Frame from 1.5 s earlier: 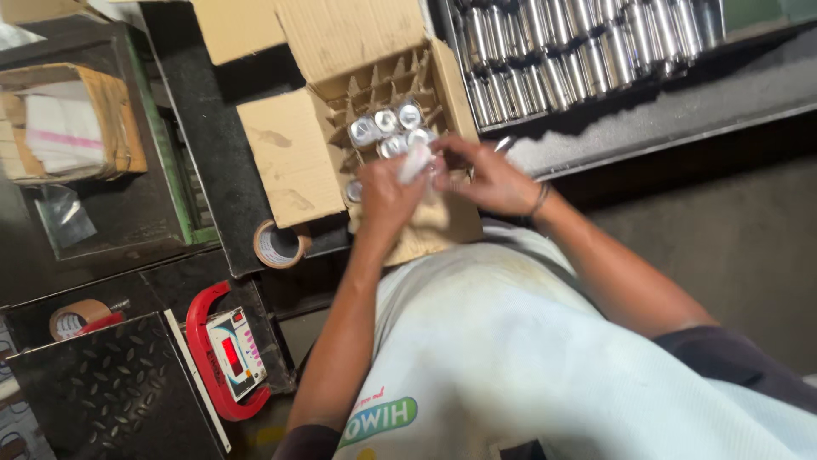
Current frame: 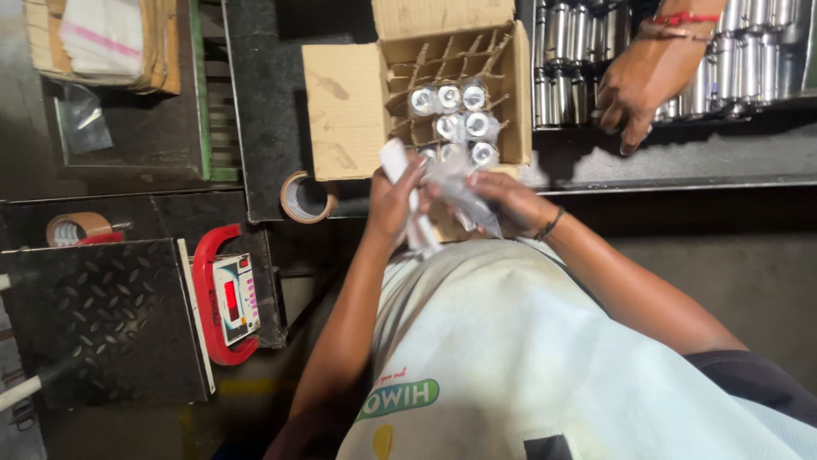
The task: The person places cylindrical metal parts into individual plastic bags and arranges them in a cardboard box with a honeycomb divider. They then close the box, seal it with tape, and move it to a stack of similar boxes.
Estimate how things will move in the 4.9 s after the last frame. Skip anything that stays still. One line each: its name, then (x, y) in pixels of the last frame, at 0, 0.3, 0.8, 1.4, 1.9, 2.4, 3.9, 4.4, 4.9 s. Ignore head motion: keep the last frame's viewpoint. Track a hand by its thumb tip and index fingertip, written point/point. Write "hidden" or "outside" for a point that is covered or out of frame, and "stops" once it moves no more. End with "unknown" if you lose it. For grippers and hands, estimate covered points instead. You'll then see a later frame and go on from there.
bundle of white plastic bags with pink stripe: (407, 194) (365, 224) (388, 190) (425, 155) (436, 149) (404, 190) (429, 164) (442, 151) (454, 152)
shiny metal cylinder: (462, 195) (397, 143) (402, 137) stops
shiny metal cylinder: hidden hidden hidden (603, 123) (602, 132) (460, 189) (400, 108) stops
shiny metal cylinder: hidden hidden hidden hidden hidden hidden hidden (591, 105) (497, 151)
clear plastic bag: (457, 194) (389, 143) (403, 137) (403, 137) (403, 137) (403, 137) hidden hidden hidden
clear plastic bag: hidden hidden hidden (454, 162) (470, 155) (452, 181) (400, 108) stops
clear plastic bag: hidden hidden hidden hidden hidden hidden (489, 169) (474, 149) (429, 121)
left hand: (420, 161)/(423, 164) (350, 182)/(355, 196) (373, 167)/(378, 152) (443, 158)/(429, 156) (457, 140)/(451, 149) (410, 147)/(419, 153) (462, 140)/(446, 140) (463, 154)/(443, 165) (468, 148)/(473, 139)
right hand: (476, 173)/(457, 171) (405, 152)/(396, 129) (405, 178)/(403, 144) (521, 168)/(531, 140) (588, 147)/(581, 163) (461, 171)/(446, 171) (495, 163)/(507, 156) (561, 121)/(583, 89) (512, 165)/(511, 147)

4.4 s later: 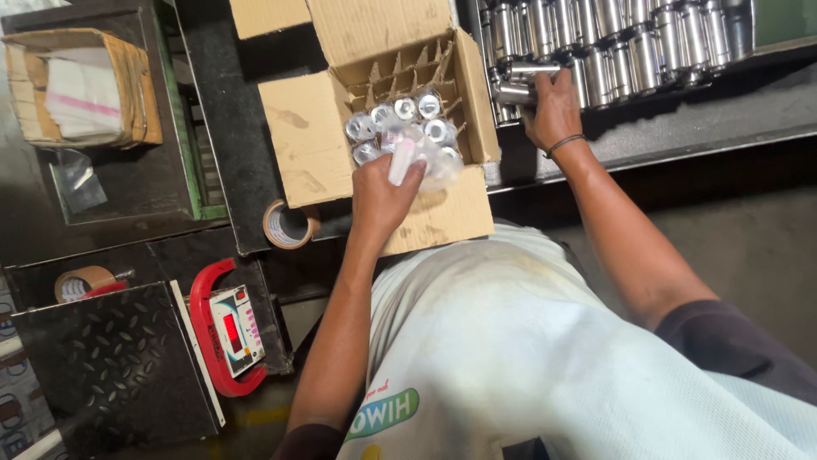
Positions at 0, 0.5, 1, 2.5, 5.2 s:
bundle of white plastic bags with pink stripe: (402, 162) (412, 161) (354, 229) (386, 163) (385, 186)
shiny metal cylinder: (546, 95) (452, 154) (351, 91) (354, 103) hidden
clear plastic bag: (428, 156) (380, 136) (335, 94) (354, 103) hidden
left hand: (421, 162)/(406, 175) (424, 156)/(429, 147) (333, 190)/(348, 202) (406, 160)/(400, 165) (365, 165)/(372, 156)
right hand: (522, 114)/(538, 80) (471, 166)/(470, 148) (352, 104)/(348, 95) (539, 85)/(550, 49) (385, 141)/(389, 137)

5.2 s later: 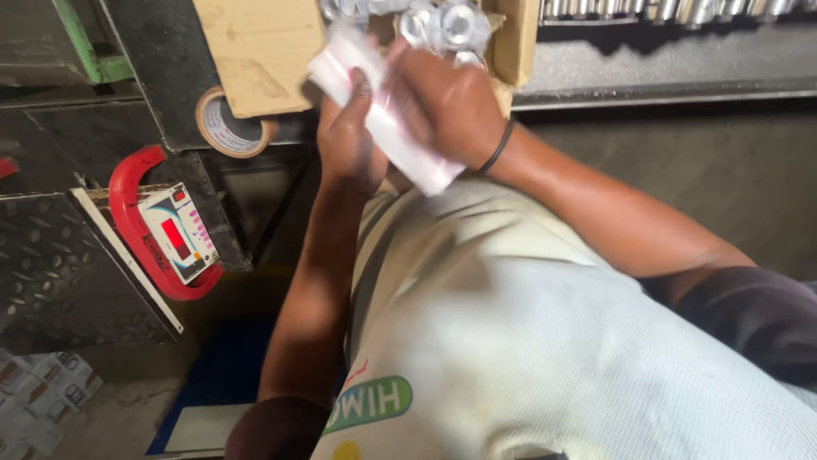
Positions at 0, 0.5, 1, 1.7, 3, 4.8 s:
bundle of white plastic bags with pink stripe: (383, 112) (412, 64) (391, 56) (356, 142) (427, 105) (350, 143)
clear plastic bag: hidden (475, 116) (442, 52) (427, 126) hidden hidden
clear plastic bag: hidden hidden hidden hidden (481, 124) outside
left hand: (355, 71)/(364, 50) (441, 71)/(435, 78) (419, 49)/(422, 34) (386, 109)/(395, 117) (464, 81)/(456, 51) (342, 83)/(354, 101)
right hand: (394, 53)/(400, 43) (497, 79)/(501, 56) outside/(608, 2) (452, 103)/(437, 96) (498, 90)/(498, 30) outside

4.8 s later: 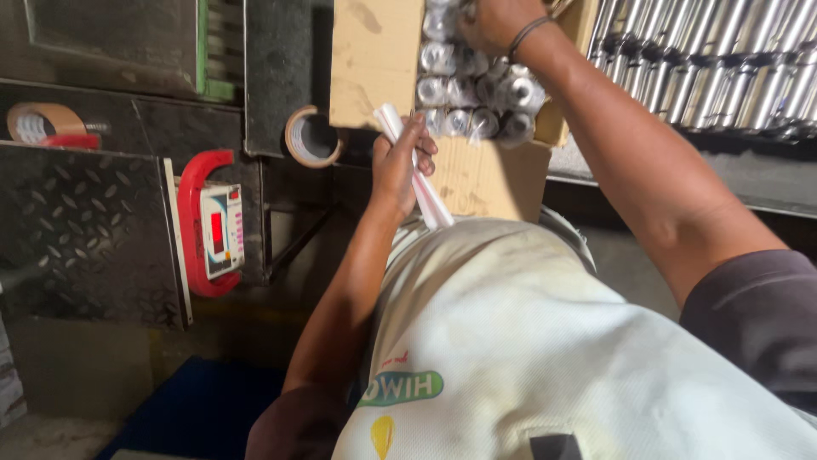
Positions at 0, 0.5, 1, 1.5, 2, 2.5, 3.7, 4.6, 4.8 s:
bundle of white plastic bags with pink stripe: (412, 166) (408, 143) (473, 137) (459, 95) (479, 136) (404, 160) (452, 90) (490, 125) (438, 143)
shiny metal cylinder: hidden hidden hidden outside (495, 102) outside outside stops
shiny metal cylinder: hidden hidden hidden hidden hidden hidden hidden (515, 116) (486, 153)
clear plastic bag: hidden hidden (503, 165) (502, 99) (471, 70) outside outside hidden hidden
clear plastic bag: hidden hidden hidden hidden hidden hidden (495, 122) (468, 74) (482, 144)
left hand: (420, 117)/(424, 134) (423, 110)/(426, 98) (497, 121)/(497, 116) (484, 93)/(463, 118) (489, 143)/(502, 128) (413, 109)/(418, 128) (477, 103)/(471, 94) (499, 120)/(503, 122) (455, 107)/(459, 111)
right hand: (450, 28)/(464, 15) (438, 75)/(458, 56) (513, 139)/(514, 96) (610, 13)/(616, 38) (517, 122)/(516, 107) outside (504, 128)/(521, 112) (537, 139)/(533, 119) (499, 139)/(491, 118)

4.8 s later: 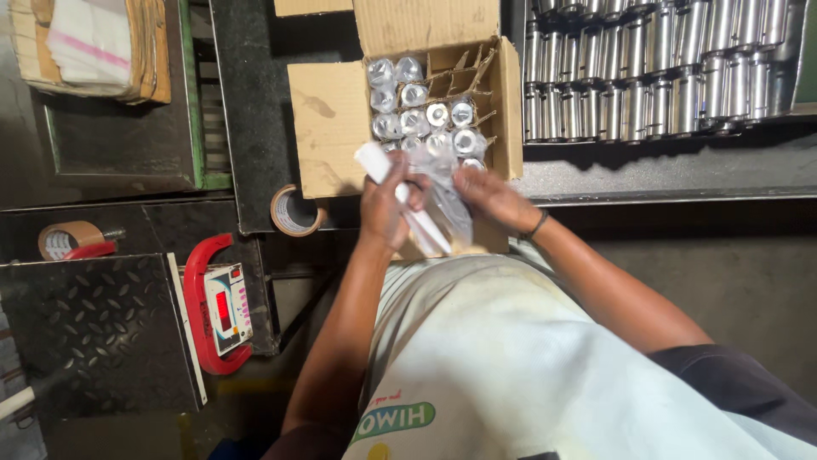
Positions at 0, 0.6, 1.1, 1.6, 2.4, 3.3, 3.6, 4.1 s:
bundle of white plastic bags with pink stripe: (402, 198) (389, 225) (413, 196) (432, 166) (452, 204) (390, 221) (398, 220) (429, 189)
shiny metal cylinder: (449, 198) (442, 91) stops
shiny metal cylinder: hidden hidden hidden hidden (476, 163) (470, 93) (462, 87) (466, 86)
clear plastic bag: (443, 192) (441, 91) hidden hidden hidden hidden hidden hidden
clear plastic bag: hidden hidden (461, 181) (465, 157) (426, 142) (465, 93) (461, 87) hidden
left hand: (411, 165)/(415, 168) (394, 190)/(402, 184) (415, 160)/(419, 148) (441, 168)/(435, 168) (460, 204)/(465, 187) (388, 181)/(395, 188) (400, 185)/(404, 175) (421, 155)/(426, 139)
right hand: (457, 185)/(449, 166) (437, 95)/(463, 62) (459, 151)/(461, 155) (534, 138)/(549, 105) (490, 177)/(486, 169) (448, 97)/(464, 74) (445, 107)/(472, 88) (456, 166)/(463, 156)

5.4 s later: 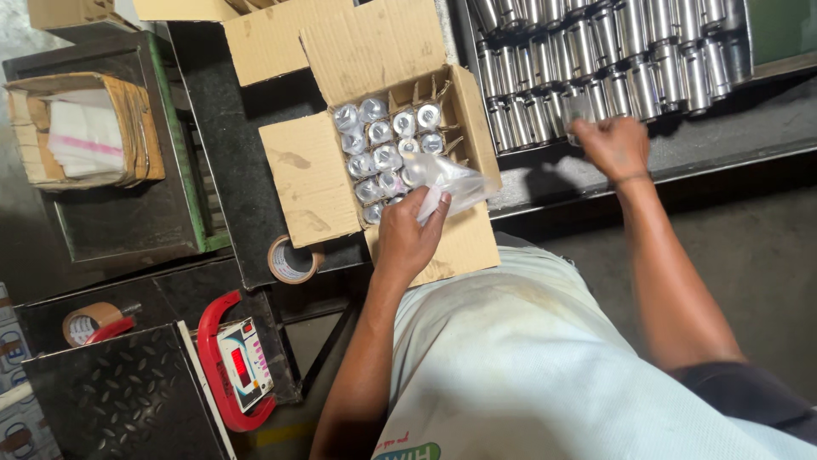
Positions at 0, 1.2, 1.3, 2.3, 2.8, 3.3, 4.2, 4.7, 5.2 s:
bundle of white plastic bags with pink stripe: (430, 204) (373, 262) (370, 263) (398, 225) (396, 208) (418, 208) (448, 232) (370, 263) (367, 255)
shiny metal cylinder: (576, 115) (428, 75) (397, 96) stops
shiny metal cylinder: hidden hidden hidden (618, 98) (618, 98) (620, 94) (465, 181) (458, 238) (449, 188)
clear plastic bag: (449, 181) (412, 69) (390, 100) (398, 99) hidden hidden hidden hidden hidden
clear plastic bag: hidden hidden hidden (438, 197) (391, 216) (414, 179) (447, 179) (443, 251) (442, 187)
left hand: (446, 194)/(434, 206) (365, 219)/(375, 228) (364, 221)/(372, 231) (396, 196)/(400, 181) (416, 211)/(409, 212) (431, 200)/(421, 200) (445, 228)/(450, 205) (381, 230)/(388, 237) (365, 217)/(365, 215)
right hand: (573, 138)/(578, 148) (425, 95)/(427, 74) (399, 97)/(400, 84) (439, 189)/(447, 191) (512, 175)/(518, 136) (580, 128)/(615, 112) (488, 197)/(495, 194) (461, 243)/(446, 227) (462, 215)/(462, 203)

